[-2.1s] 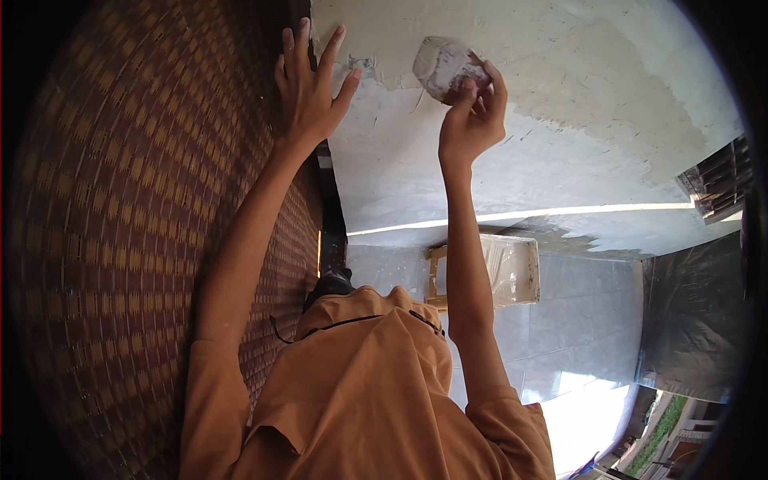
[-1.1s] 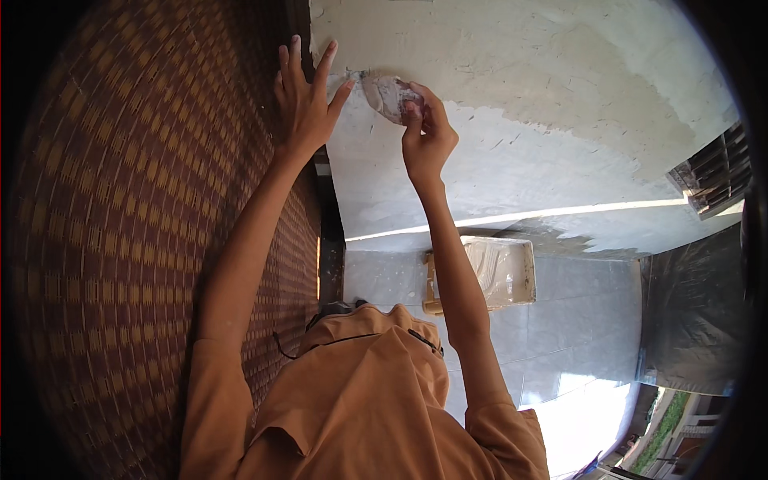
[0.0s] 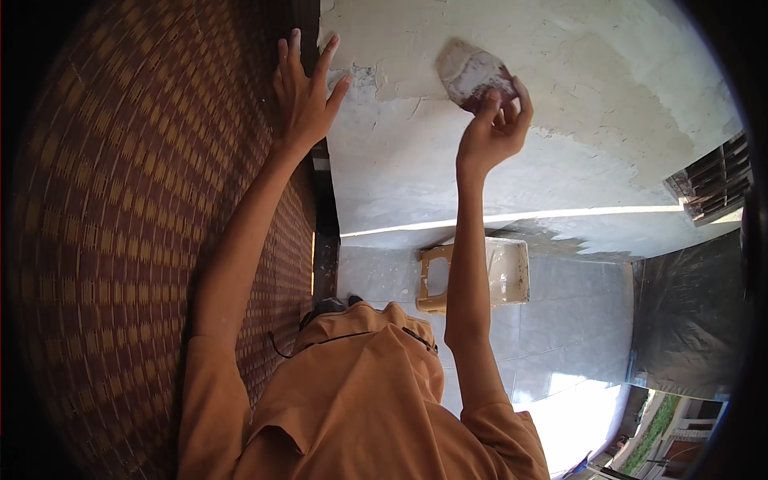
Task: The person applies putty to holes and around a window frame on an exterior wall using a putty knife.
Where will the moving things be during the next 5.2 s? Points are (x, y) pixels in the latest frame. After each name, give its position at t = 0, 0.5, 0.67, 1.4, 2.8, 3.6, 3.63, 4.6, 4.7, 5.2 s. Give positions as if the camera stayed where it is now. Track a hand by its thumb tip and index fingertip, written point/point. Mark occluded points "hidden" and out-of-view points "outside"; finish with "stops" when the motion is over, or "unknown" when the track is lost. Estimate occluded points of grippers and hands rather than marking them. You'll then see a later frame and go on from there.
red putty scraper: (475, 77) (387, 86) (510, 115) (483, 103) (450, 76) (475, 103) (442, 97) (432, 97) (381, 87) (510, 168)
left hand: (349, 81)/(338, 40) (349, 80)/(334, 40) (343, 79)/(332, 39) (343, 83)/(332, 46) (342, 74)/(328, 35) (344, 85)/(333, 47) (344, 85)/(331, 48) (350, 90)/(342, 52) (351, 92)/(341, 53) (369, 148)/(346, 111)
right hand: (498, 96)/(515, 85) (421, 95)/(427, 78) (519, 129)/(536, 123) (493, 116)/(509, 109) (478, 92)/(497, 81) (490, 120)/(506, 111) (457, 113)/(470, 100) (461, 111)/(475, 96) (413, 97)/(419, 79) (526, 182)/(544, 171)

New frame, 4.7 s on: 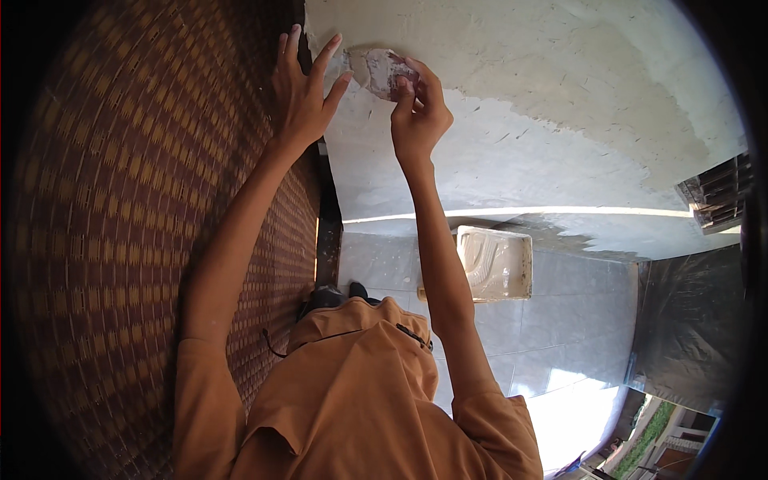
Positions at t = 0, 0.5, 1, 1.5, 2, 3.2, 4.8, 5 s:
red putty scraper: (383, 72) (519, 164) (519, 308) (521, 323) (492, 268) (465, 276) (530, 253) (569, 238)
left hand: (351, 77)/(341, 36) (368, 136)/(345, 97) (409, 266)/(396, 250) (437, 306)/(425, 305) (439, 296)/(434, 296) (448, 298)/(447, 296) (468, 258)/(450, 244) (509, 233)/(489, 209)
right hand: (417, 83)/(424, 65) (535, 180)/(555, 170) (530, 315)/(543, 305) (528, 327)/(534, 320) (498, 268)/(498, 260) (473, 272)/(474, 265) (540, 261)/(536, 249) (578, 252)/(574, 238)

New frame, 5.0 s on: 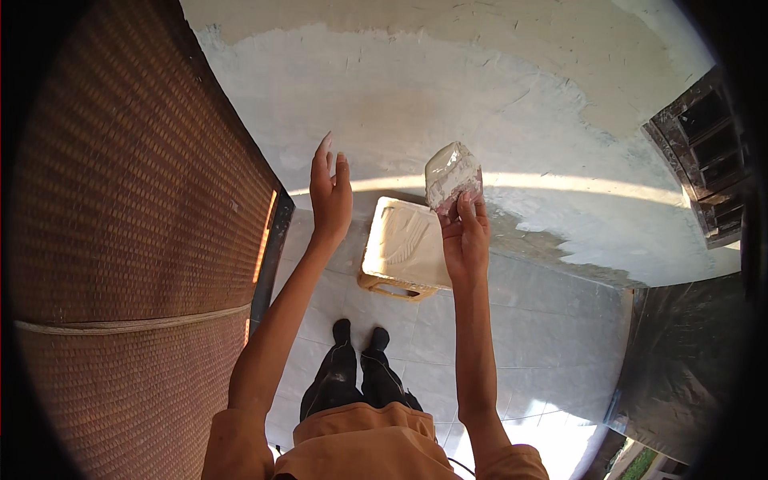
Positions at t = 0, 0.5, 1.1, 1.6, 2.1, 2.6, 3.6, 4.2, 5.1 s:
red putty scraper: (454, 178) (471, 110) (385, 71) (338, 40) (352, 40) (349, 45) (360, 22) (344, 22) (404, 26)
left hand: (342, 156)/(328, 135) (279, 66)/(259, 33) (271, 46)/(262, 13) (291, 49)/(283, 20) (296, 56)/(286, 29) (301, 53)/(291, 25) (300, 38)/(289, 9) (306, 37)/(295, 8) (299, 40)/(288, 11)
right hand: (466, 196)/(467, 182) (487, 142)/(485, 118) (393, 89)/(408, 74) (340, 67)/(326, 44) (344, 65)/(331, 47) (360, 66)/(354, 46) (370, 30)/(375, 12) (365, 30)/(373, 10) (409, 35)/(429, 19)

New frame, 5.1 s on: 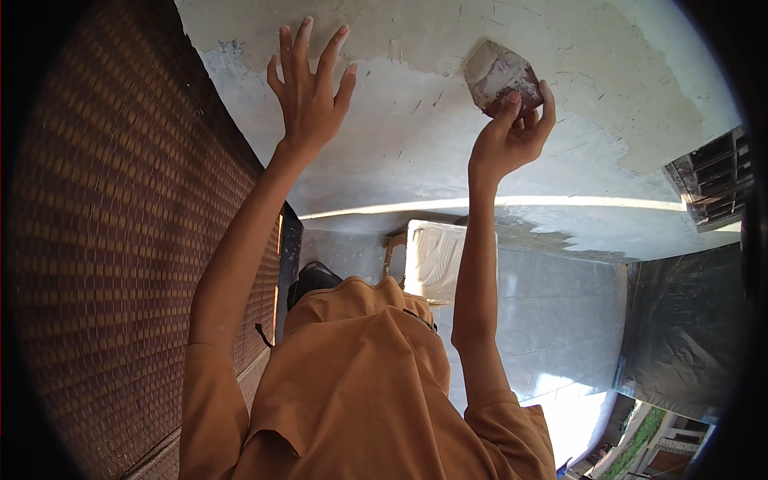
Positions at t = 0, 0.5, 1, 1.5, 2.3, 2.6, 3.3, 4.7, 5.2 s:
red putty scraper: (502, 79) (425, 66) (476, 69) (541, 94) (534, 113) (499, 87) (428, 71) (534, 108) (532, 106)
left hand: (356, 70)/(346, 30) (358, 67)/(350, 28) (358, 69)/(354, 31) (356, 67)/(351, 30) (346, 75)/(343, 40) (348, 79)/(341, 41) (355, 80)/(349, 42) (358, 82)/(347, 44) (373, 89)/(365, 51)
right hand: (507, 92)/(531, 78) (454, 79)/(471, 60) (487, 84)/(507, 69) (539, 104)/(564, 97) (530, 119)/(552, 115) (507, 102)/(529, 93) (463, 88)/(483, 71) (533, 114)/(556, 106) (544, 121)/(565, 114)

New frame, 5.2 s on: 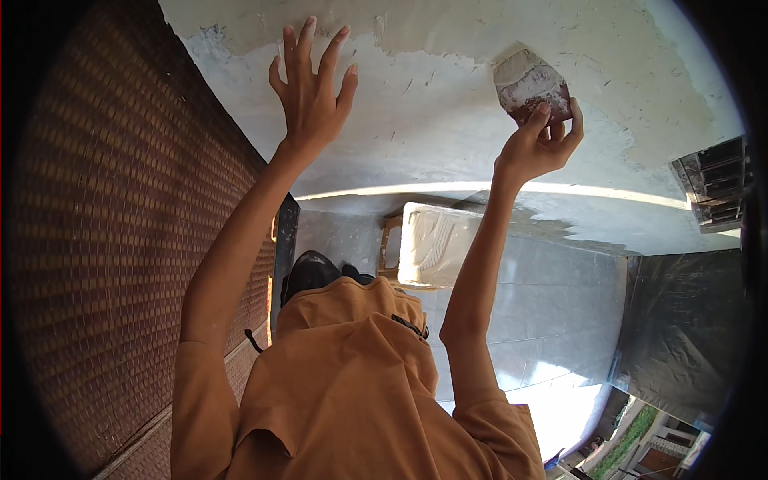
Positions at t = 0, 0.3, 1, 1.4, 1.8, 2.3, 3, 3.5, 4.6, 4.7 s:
red putty scraper: (532, 86) (486, 59) (501, 272) (470, 285) (454, 267) (441, 255) (415, 260) (412, 262) (639, 214) (656, 214)
left hand: (358, 67)/(347, 28) (357, 65)/(345, 19) (370, 226)/(351, 206) (376, 279)/(367, 278) (388, 280)/(383, 280) (395, 279)/(396, 276) (397, 281)/(396, 277) (396, 282)/(394, 277) (614, 197)/(623, 151) (638, 185)/(649, 140)
right hand: (545, 104)/(569, 97) (503, 72)/(526, 60) (510, 281)/(531, 269) (479, 285)/(490, 275) (455, 265)/(462, 255) (447, 253)/(454, 244) (423, 257)/(429, 246) (422, 259)/(426, 252) (644, 236)/(642, 211) (659, 236)/(657, 212)

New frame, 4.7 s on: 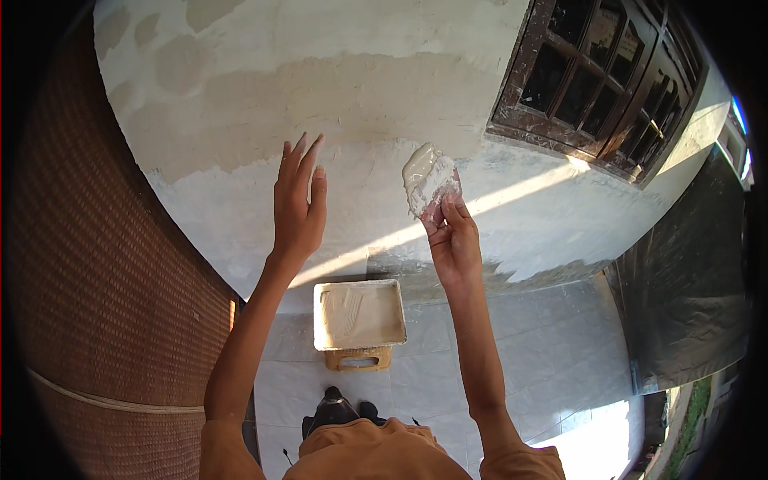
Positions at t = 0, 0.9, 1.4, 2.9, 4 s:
red putty scraper: (432, 184) (515, 112) (481, 80) (501, 52) (527, 86)
left hand: (320, 171)/(318, 139) (422, 89)/(425, 61) (437, 57)/(437, 30) unknown
right hand: (447, 199)/(441, 182) (520, 124)/(526, 114) (470, 105)/(465, 86) (518, 57)/(525, 39) (534, 89)/(544, 77)

